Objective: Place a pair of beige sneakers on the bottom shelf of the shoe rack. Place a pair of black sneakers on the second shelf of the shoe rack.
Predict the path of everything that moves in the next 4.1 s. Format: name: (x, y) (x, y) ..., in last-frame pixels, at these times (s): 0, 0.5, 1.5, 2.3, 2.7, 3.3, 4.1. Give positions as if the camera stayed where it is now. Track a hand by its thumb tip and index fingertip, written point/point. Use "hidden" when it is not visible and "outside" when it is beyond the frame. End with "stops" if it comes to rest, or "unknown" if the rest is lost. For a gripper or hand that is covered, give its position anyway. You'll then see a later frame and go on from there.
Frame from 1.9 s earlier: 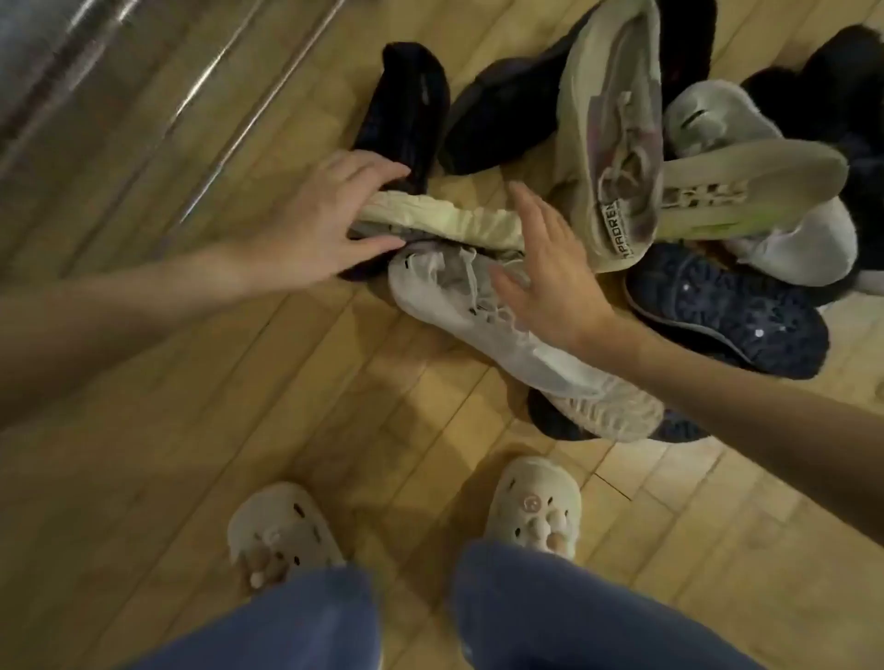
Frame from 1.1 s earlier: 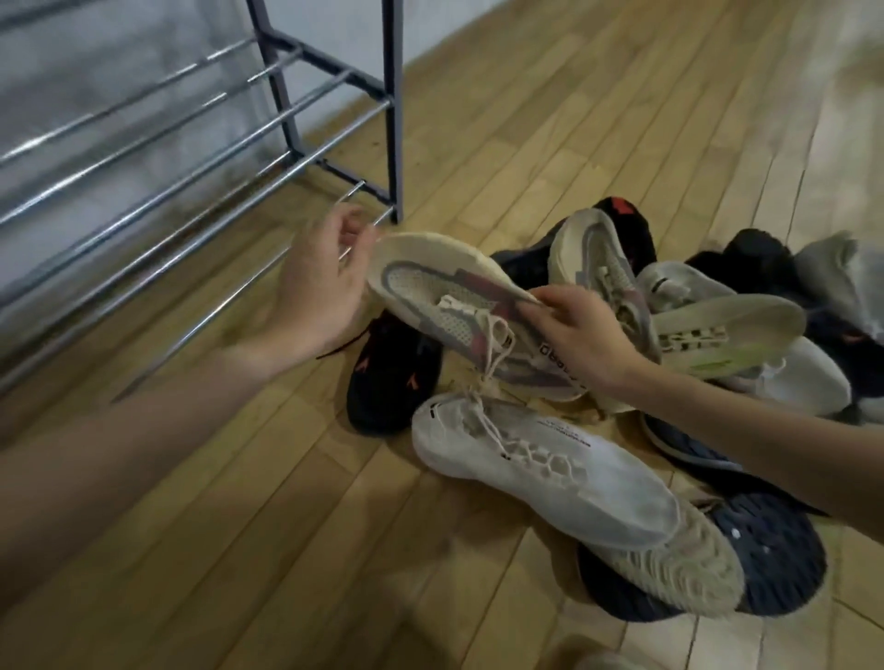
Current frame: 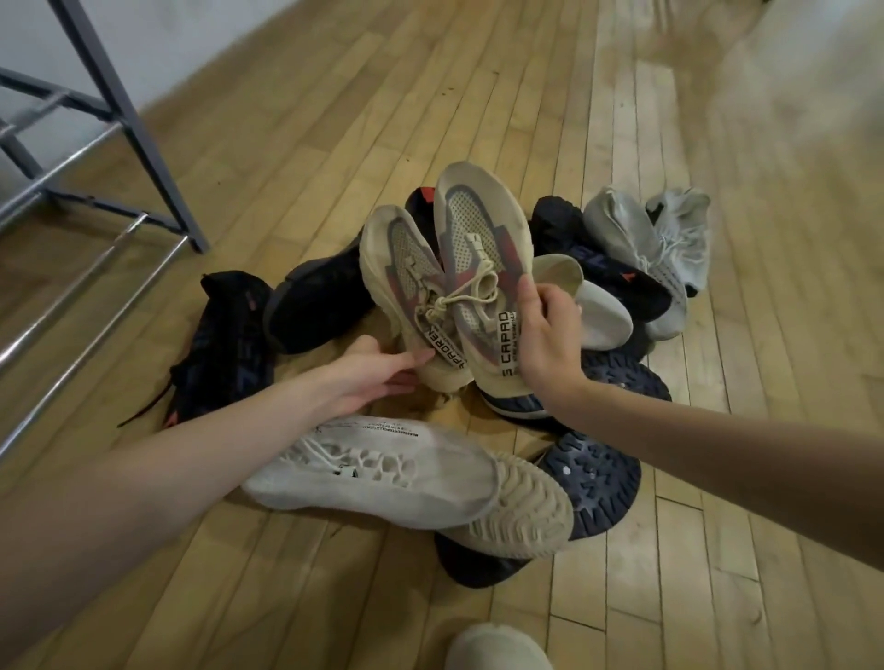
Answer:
beige mesh sneaker: (486, 273) (422, 271) outside outside outside outside outside
beige mesh sneaker: (412, 297) (256, 311) outside outside outside outside outside
left hand: (436, 355)/(414, 350) (279, 360)/(291, 363) outside outside outside outside (149, 409)/(140, 381)
right hand: (525, 277)/(511, 301) (468, 271)/(453, 297) outside/(5, 445) outside outside outside (327, 334)/(319, 293)

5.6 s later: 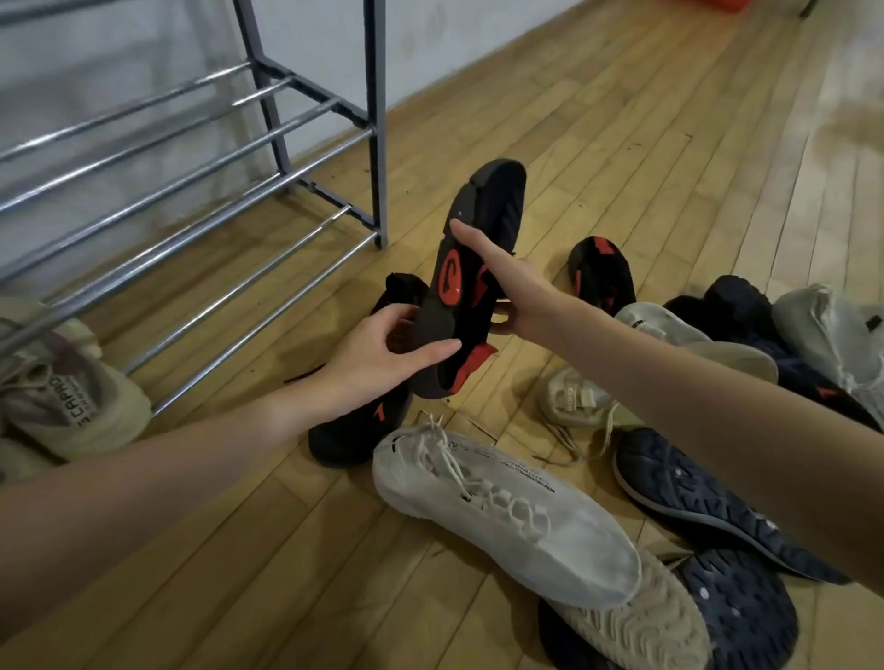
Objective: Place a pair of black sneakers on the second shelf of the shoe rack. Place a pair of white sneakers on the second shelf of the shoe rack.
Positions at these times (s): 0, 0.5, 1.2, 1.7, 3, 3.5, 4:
black sneaker with red heel stripe: (470, 276) (434, 294) (360, 304) (254, 321) (244, 270) stops
black sneaker with red heel stripe: (601, 273) (596, 294) (567, 255) (400, 276) (300, 225) stops
left hand: (461, 344)/(440, 316) (421, 348)/(431, 340) (354, 362)/(360, 356) (253, 374)/(259, 358) (260, 304)/(263, 295) (257, 330)/(252, 324) (392, 400)/(394, 384)
right hand: (445, 234)/(466, 270) (559, 306)/(619, 254) (540, 272)/(574, 213) (361, 284)/(382, 244) (327, 269)/(369, 221) (367, 293)/(390, 242) (450, 431)/(468, 377)

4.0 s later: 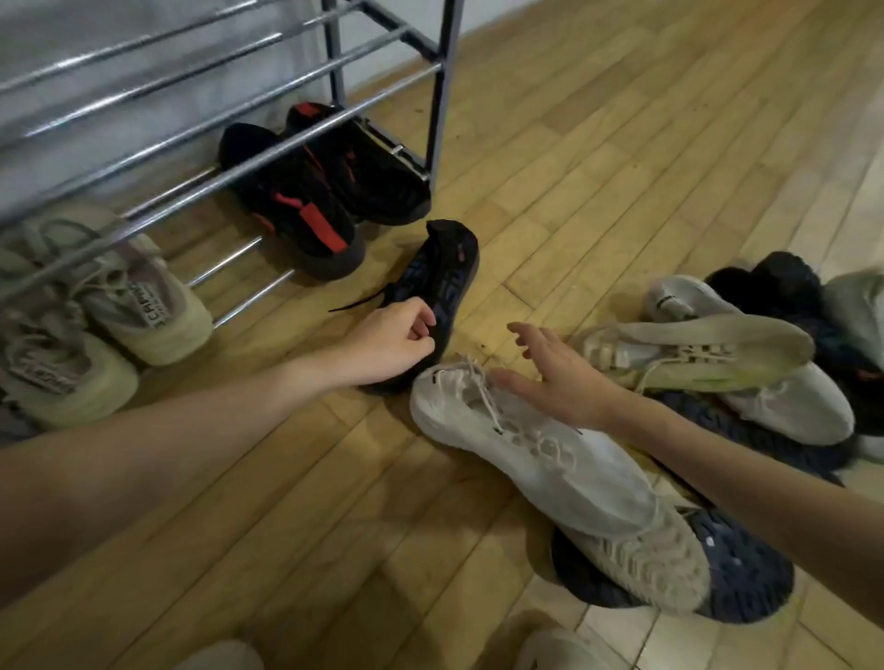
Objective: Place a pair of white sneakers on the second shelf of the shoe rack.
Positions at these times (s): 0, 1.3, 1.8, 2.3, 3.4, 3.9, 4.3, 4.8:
white sneaker: (532, 449) (583, 356) (619, 337) (617, 299) (506, 241) (398, 219) (364, 223) (264, 88)
white sneaker: (773, 387) (773, 387) (777, 391) (838, 373) (765, 277) (499, 340) (468, 350) (469, 195)
left hand: (433, 336)/(436, 323) (511, 354)/(518, 344) (531, 335)/(544, 324) (524, 302)/(539, 294) (432, 263)/(439, 246) (327, 264)/(333, 246) (293, 276)/(308, 251) (213, 183)/(240, 163)
right hand: (488, 369)/(507, 323) (704, 416)/(768, 374) (828, 422)/(853, 428) outside outside (560, 210)/(565, 257) (494, 274)/(503, 288) (551, 178)/(551, 177)

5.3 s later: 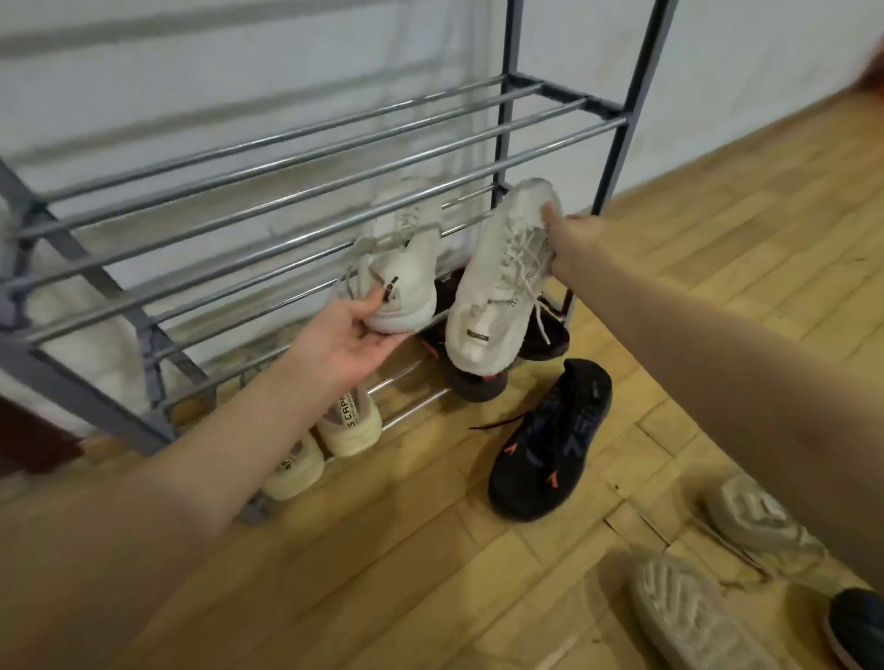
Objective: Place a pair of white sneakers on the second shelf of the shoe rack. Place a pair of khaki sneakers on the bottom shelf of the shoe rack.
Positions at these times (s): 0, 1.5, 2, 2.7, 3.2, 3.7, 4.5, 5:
white sneaker: (401, 256) (432, 246) (451, 271) stops
white sneaker: (504, 276) (518, 226) (524, 253) stops
khaki sneaker with lime accent: (698, 619) (698, 619) (698, 619) outside (671, 506) (613, 441) (401, 380) (217, 378)
khaki sneaker with lime accent: (757, 514) (757, 514) (757, 514) (757, 514) (757, 514) (867, 515) (511, 410) (341, 328)
left hand: (393, 297)/(396, 293) (440, 293)/(405, 275) (564, 458)/(571, 442) (650, 629)/(704, 549) (590, 505)/(594, 485) (552, 459)/(557, 463) (308, 471)/(346, 492) (182, 415)/(232, 413)
right hand: (543, 198)/(546, 225) (490, 252)/(526, 238) (680, 457)/(698, 414) (739, 661)/(726, 611) (809, 546)/(784, 547) (725, 457)/(852, 551) (474, 509)/(530, 433) (326, 411)/(382, 322)

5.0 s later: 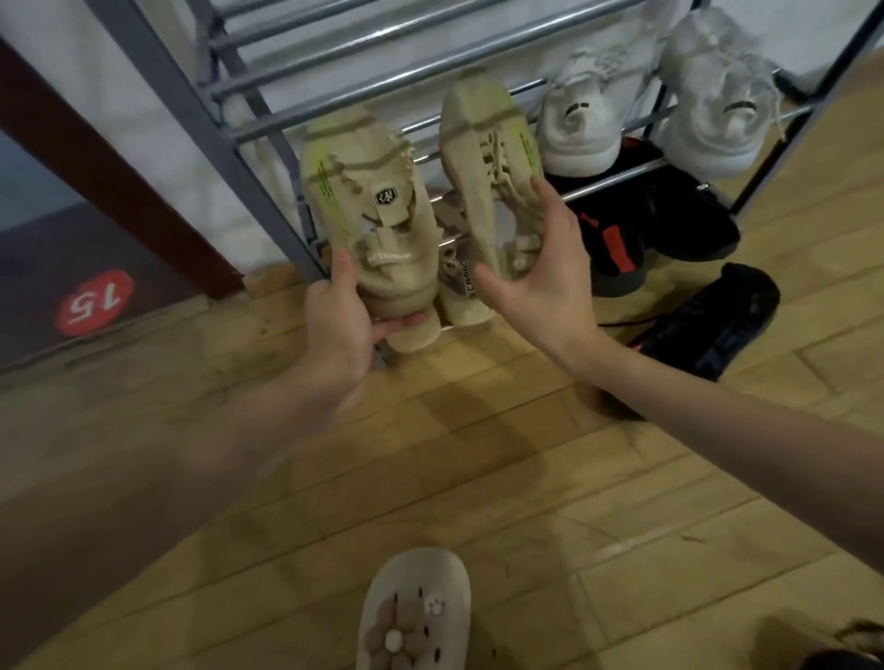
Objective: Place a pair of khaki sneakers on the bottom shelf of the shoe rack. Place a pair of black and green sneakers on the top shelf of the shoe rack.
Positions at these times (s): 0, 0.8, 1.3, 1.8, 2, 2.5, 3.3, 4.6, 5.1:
khaki sneaker with lime accent: (370, 214) (352, 212) stops
khaki sneaker with lime accent: (493, 177) (520, 191) stops
left hand: (342, 242)/(383, 249) (518, 403)/(529, 407) (770, 548)/(767, 546) outside outside (818, 624)/outside (737, 403)/(764, 423) (741, 332)/(759, 278) (737, 29)/outside
right hand: (470, 261)/(536, 176) (684, 382)/(717, 341) outside outside outside outside outside outside outside

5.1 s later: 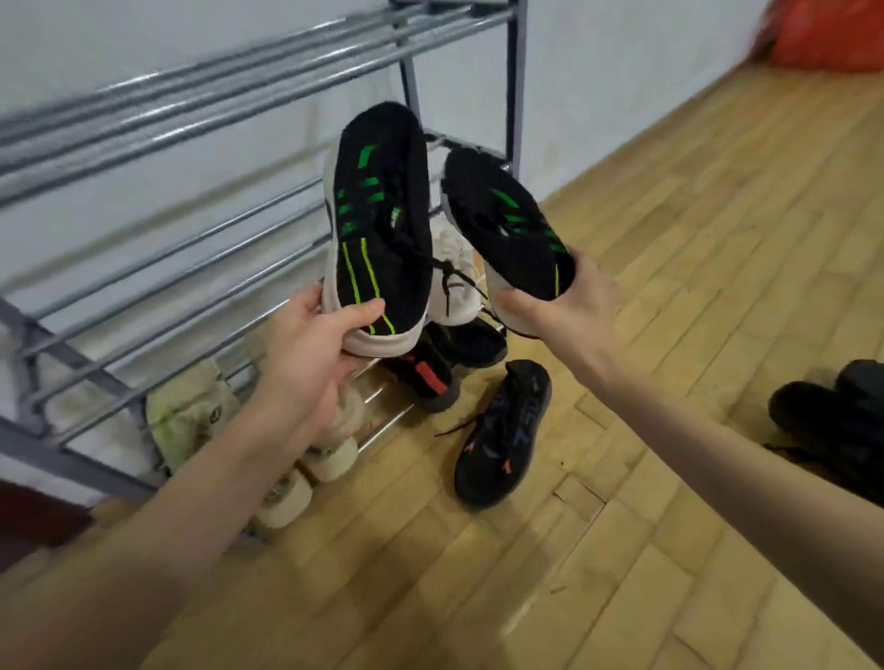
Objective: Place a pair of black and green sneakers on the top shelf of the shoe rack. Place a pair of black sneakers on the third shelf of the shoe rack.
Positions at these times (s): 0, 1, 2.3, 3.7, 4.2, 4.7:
black and green sneaker: (377, 228) (343, 180) hidden hidden hidden (354, 208)
black and green sneaker: (507, 238) (452, 158) (458, 188) stops
black sneaker with orange marks: (503, 432) (503, 432) (503, 432) (492, 451) (462, 565) (463, 561)
black sneaker with orange marks: (831, 426) hidden outside (657, 471) stops
left hand: (381, 310)/(374, 281) (354, 190)/(346, 181) (670, 451)/(672, 450) (486, 509)/(472, 421) (430, 535)/(476, 466) (463, 554)/(444, 554)
right hand: (498, 291)/(545, 251) (439, 190)/(481, 157) (868, 512)/outside (605, 496)/(672, 477) (584, 523)/(665, 482) (607, 506)/(676, 471)

